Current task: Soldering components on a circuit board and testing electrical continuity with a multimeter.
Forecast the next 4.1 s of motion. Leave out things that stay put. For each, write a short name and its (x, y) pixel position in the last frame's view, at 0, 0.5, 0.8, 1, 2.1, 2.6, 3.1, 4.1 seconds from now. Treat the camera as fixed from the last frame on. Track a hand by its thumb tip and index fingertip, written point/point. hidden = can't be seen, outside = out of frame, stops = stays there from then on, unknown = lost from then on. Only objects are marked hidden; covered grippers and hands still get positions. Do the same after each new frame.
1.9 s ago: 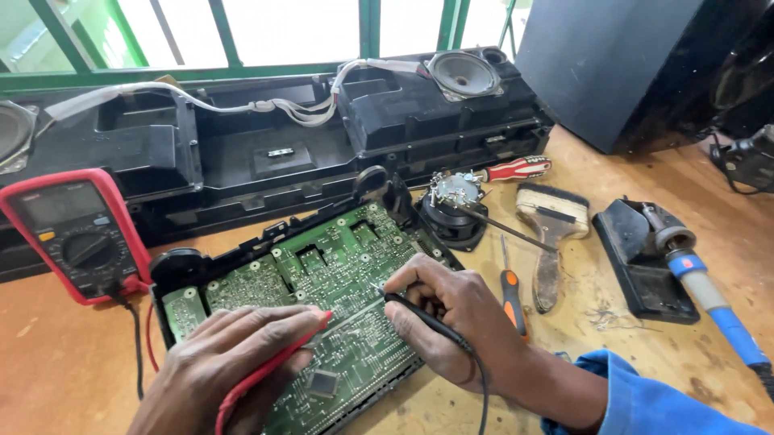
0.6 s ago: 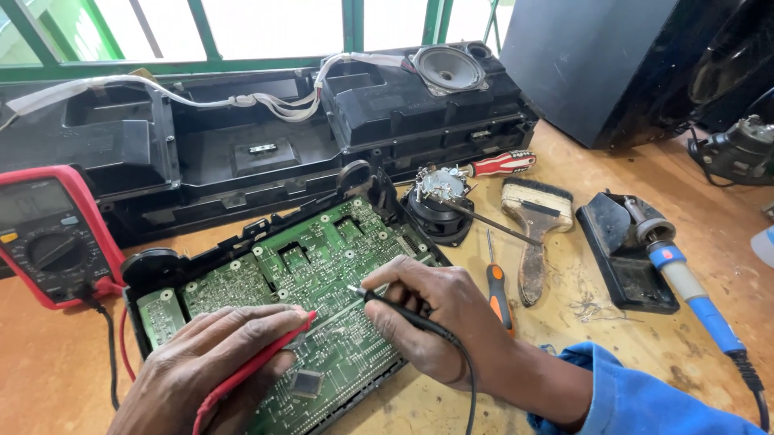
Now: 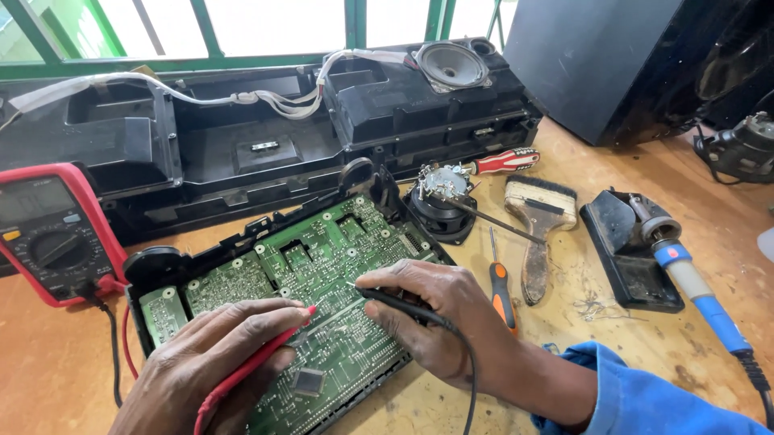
black multimeter probe: (400, 304) (408, 305) (404, 311) (404, 314) (404, 322) stops
right hand: (364, 306)/(354, 285) (369, 304)/(364, 291) (364, 314)/(359, 293) (363, 313)/(359, 296) (363, 318)/(360, 300) stops

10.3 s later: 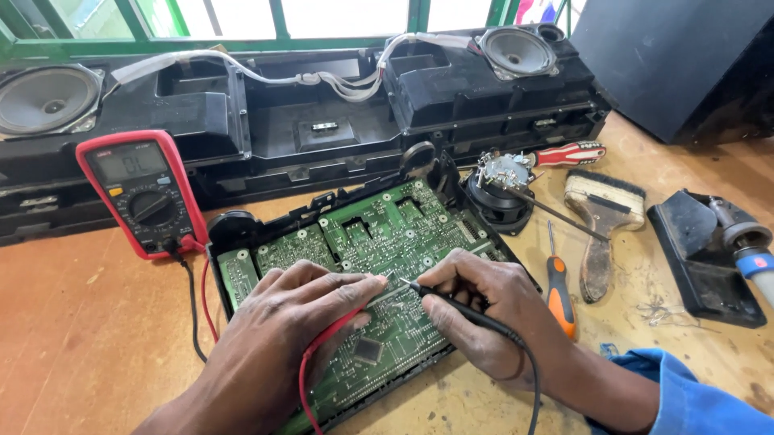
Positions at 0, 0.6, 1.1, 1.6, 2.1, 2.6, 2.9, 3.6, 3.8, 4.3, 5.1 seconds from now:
red multimeter probe: (337, 325) (337, 326) (338, 323) (347, 313) (351, 302) (353, 307) (353, 305) (351, 308) stops
left hand: (371, 324)/(390, 286) (371, 322)/(390, 285) (371, 320)/(388, 285) (376, 315)/(388, 282) (378, 305)/(388, 276) stops

